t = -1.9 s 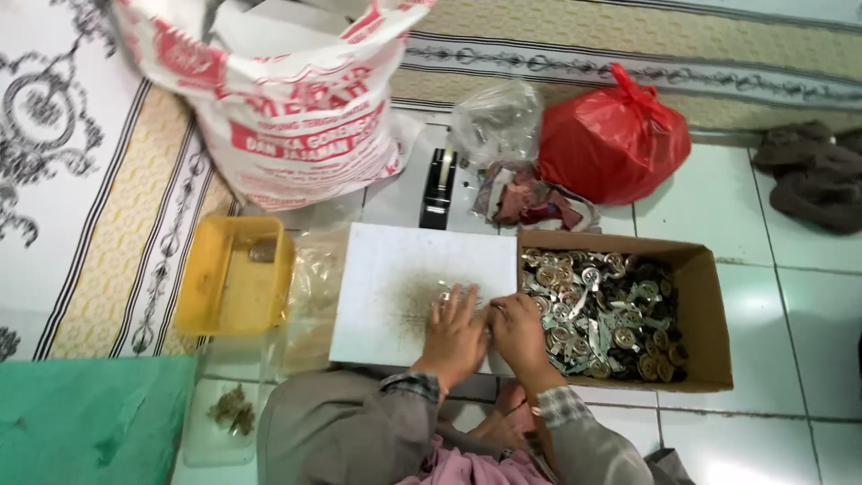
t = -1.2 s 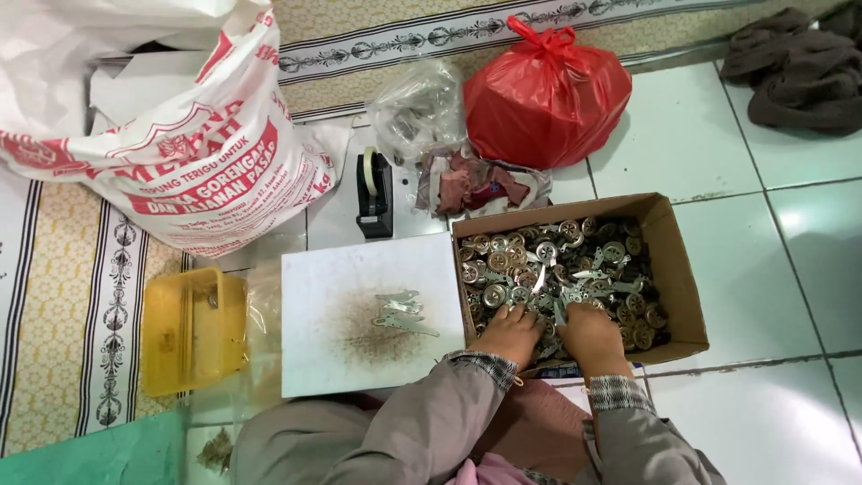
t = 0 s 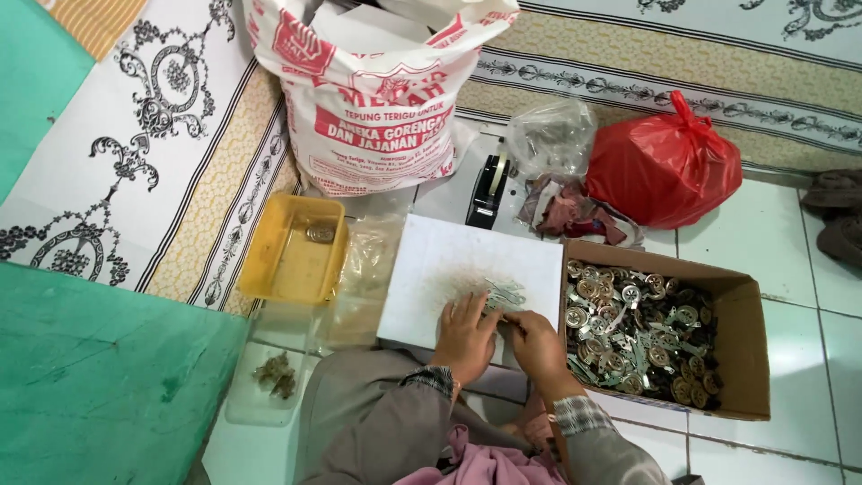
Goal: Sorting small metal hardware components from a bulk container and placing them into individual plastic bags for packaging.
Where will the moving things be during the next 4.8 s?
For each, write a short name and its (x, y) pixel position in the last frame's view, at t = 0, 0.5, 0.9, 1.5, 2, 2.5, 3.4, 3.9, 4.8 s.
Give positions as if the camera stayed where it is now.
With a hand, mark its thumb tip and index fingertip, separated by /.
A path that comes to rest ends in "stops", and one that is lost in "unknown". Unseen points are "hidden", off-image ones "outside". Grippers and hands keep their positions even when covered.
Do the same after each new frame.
left hand: (491, 334)/(500, 311) (503, 340)/(511, 317) (606, 374)/(612, 368) (610, 382)/(606, 377) (588, 404)/(592, 386) (521, 328)/(539, 305) (609, 355)/(619, 341) (617, 385)/(629, 369) (549, 335)/(556, 303)
right hand: (515, 325)/(506, 313) (517, 320)/(517, 316) (638, 359)/(630, 350) (623, 372)/(617, 355) (611, 393)/(616, 396) (552, 316)/(548, 309) (637, 352)/(637, 342) (658, 379)/(666, 379) (565, 315)/(563, 303)

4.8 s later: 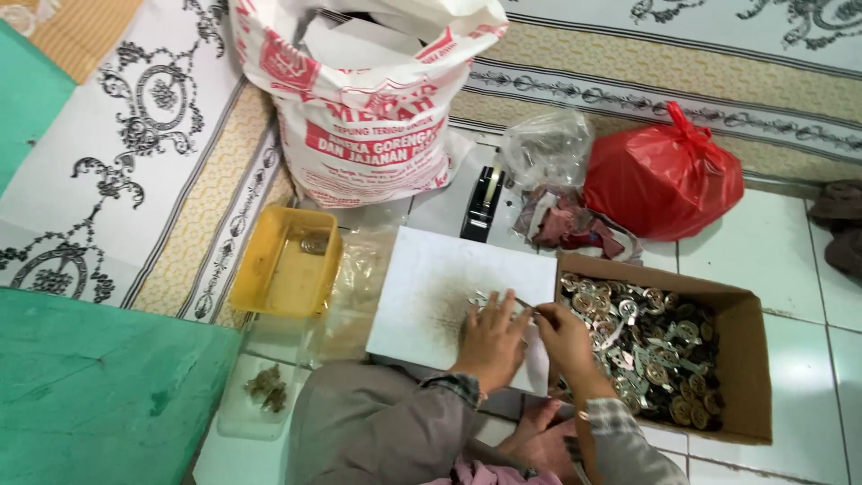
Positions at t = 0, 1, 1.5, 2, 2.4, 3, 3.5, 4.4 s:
flat silver metal blade: hidden hidden hidden (579, 346) (486, 332) (500, 336) (494, 344) (494, 344)
left hand: (520, 342)/(527, 310) (581, 359)/(588, 346) (589, 357)/(594, 346) (559, 375)/(578, 340) (472, 365)/(479, 332) (498, 379)/(502, 350) (601, 381)/(597, 376) (599, 383)/(596, 373)
right hand: (540, 322)/(539, 310) (613, 339)/(614, 334) (621, 349)/(623, 339) (591, 353)/(586, 344) (497, 342)/(494, 333) (511, 355)/(510, 342) (636, 379)/(631, 368) (631, 393)/(634, 393)

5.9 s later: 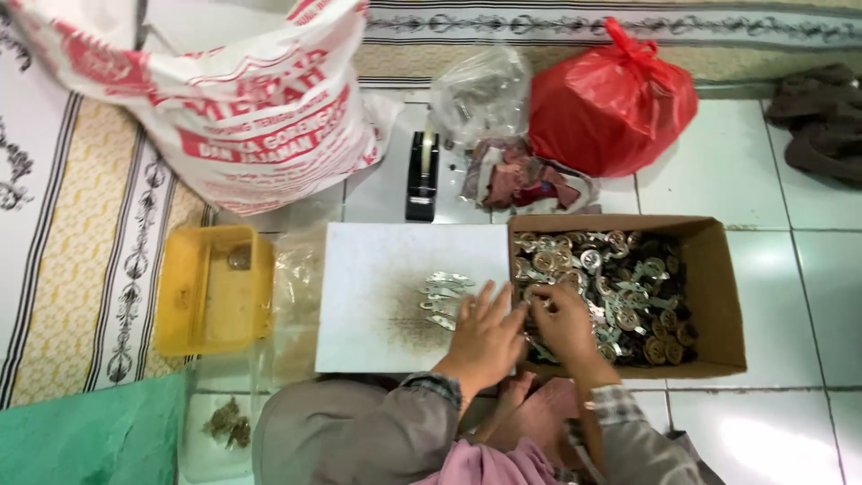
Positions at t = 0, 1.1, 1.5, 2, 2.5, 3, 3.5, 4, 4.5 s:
small clear plastic bag: hidden hidden hidden hidden hidden (283, 323) (282, 344) (250, 412) outside
flat silver metal blade: hidden (599, 319) (472, 315) (448, 299) hidden hidden hidden hidden hidden
left hand: (519, 334)/(524, 306) (565, 350)/(582, 318) (462, 366)/(464, 326) (429, 334)/(422, 308) (294, 385)/(293, 365) (273, 358)/(275, 340) (274, 367)/(273, 345) (225, 427)/(225, 422) outside
right hand: (534, 300)/(534, 289) (614, 331)/(615, 321) (494, 326)/(491, 311) (456, 302)/(455, 292) (319, 365)/(311, 358) (298, 355)/(304, 347) (293, 356)/(297, 351) (275, 403)/(270, 400) outside

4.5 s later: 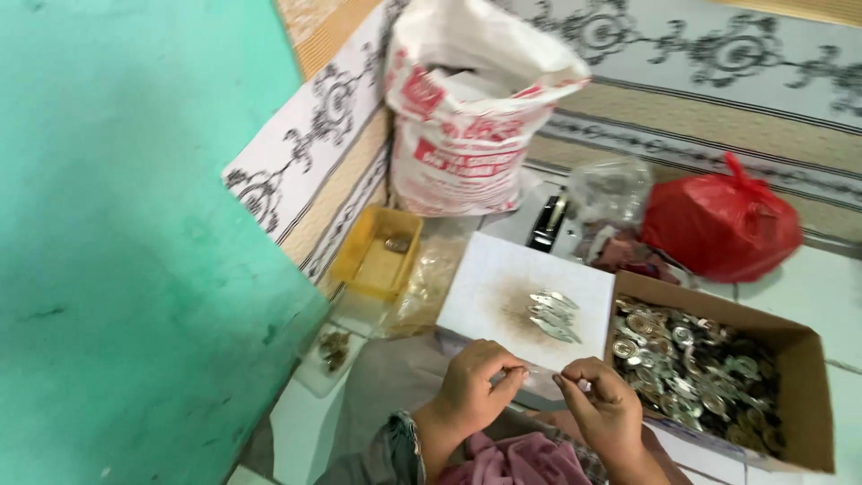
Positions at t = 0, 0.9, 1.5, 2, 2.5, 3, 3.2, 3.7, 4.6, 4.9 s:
small clear plastic bag: (540, 381) (564, 385) (559, 378) (559, 367) (551, 358) (575, 319) (580, 299) (571, 293) (556, 288) (567, 278)
flat silver metal blade: (551, 330) (551, 330) (551, 330) (559, 328) (573, 324) hidden hidden hidden hidden hidden
flat silver metal blade: hidden hidden hidden hidden hidden hidden hidden (575, 335) (558, 276) hidden
left hand: (522, 375)/(520, 369) (549, 376)/(563, 368) (551, 386)/(547, 371) (545, 358)/(541, 355) (528, 351)/(545, 336) (553, 315)/(573, 293) (554, 296)/(571, 272) (545, 295)/(560, 272) (537, 286)/(553, 262) (540, 277)/(559, 252)
right hand: (562, 382)/(566, 383) (571, 395)/(573, 395) (573, 403)/(575, 390) (573, 343)/(576, 335) (593, 337)/(587, 328) (621, 307)/(620, 301) (595, 329)/(594, 324) (584, 340)/(586, 340) (571, 275)/(565, 265) (614, 291)/(610, 287)

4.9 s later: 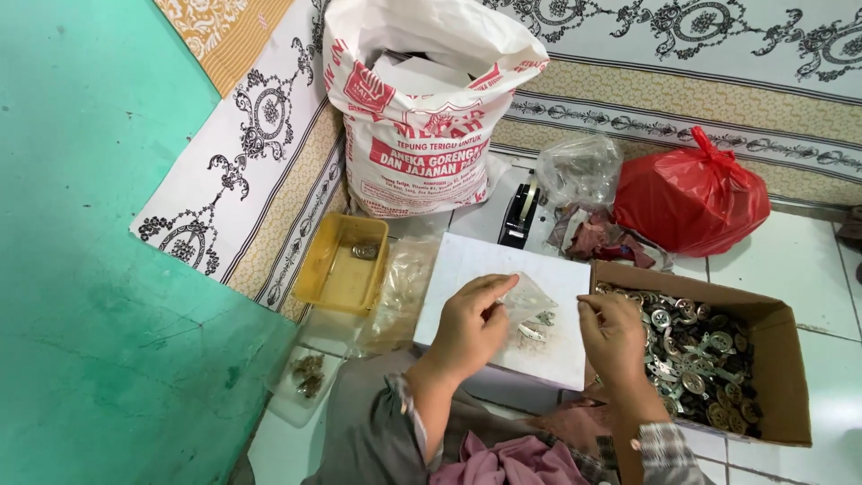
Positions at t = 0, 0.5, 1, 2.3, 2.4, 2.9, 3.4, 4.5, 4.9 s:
small clear plastic bag: (529, 306) (522, 314) (523, 313) (529, 323) (534, 323) (529, 318) (531, 312) (522, 319) (521, 321)
flat silver metal blade: hidden hidden hidden hidden hidden hidden hidden (563, 293) (515, 308)
left hand: (500, 306)/(518, 277) (495, 312)/(514, 284) (495, 320)/(512, 291) (502, 329)/(520, 300) (508, 330)/(526, 301) (506, 322)/(523, 293) (504, 321)/(524, 291) (491, 327)/(508, 297) (500, 320)/(517, 292)
right hand: (583, 303)/(579, 299) (536, 340)/(543, 334) (586, 329)/(583, 314) (545, 333)/(549, 314) (546, 336)/(549, 316) (550, 312)/(539, 303) (562, 329)/(553, 307) (582, 312)/(583, 305) (533, 311)/(530, 301)

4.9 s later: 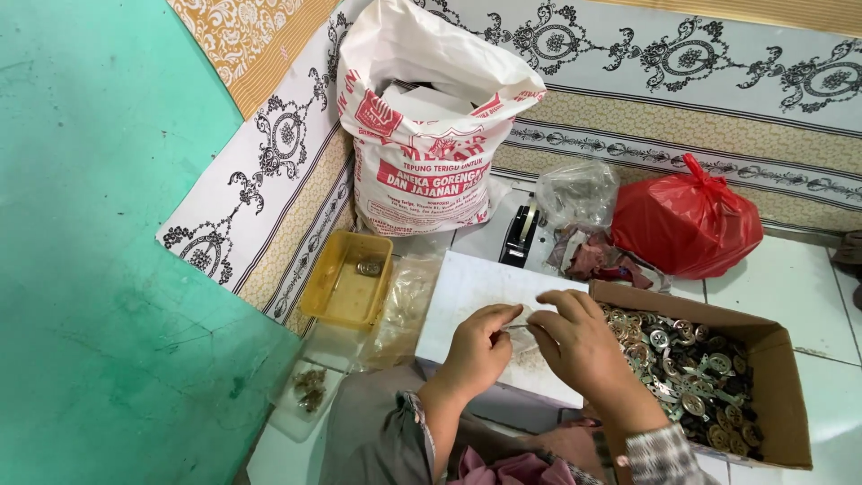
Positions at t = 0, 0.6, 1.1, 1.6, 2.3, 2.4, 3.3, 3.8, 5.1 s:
small clear plastic bag: (523, 339) (544, 327) (525, 338) (544, 350) (528, 341) (521, 339) (522, 348) (534, 343) (526, 325)
flat silver metal blade: hidden hidden hidden hidden (538, 323) (535, 320) (522, 337) hidden hidden
left hand: (502, 338)/(519, 310) (516, 335)/(540, 304) (499, 346)/(518, 317) (515, 357)/(543, 326) (497, 345)/(522, 316) (491, 346)/(515, 315) (499, 348)/(522, 322) (506, 345)/(529, 315) (495, 334)/(512, 303)
right hand: (535, 329)/(532, 320) (548, 344)/(560, 348) (596, 335)/(592, 325) (596, 318)/(597, 310) (544, 338)/(547, 337) (539, 334)/(546, 334) (532, 339)/(532, 320) (543, 366)/(546, 355) (583, 301)/(585, 292)

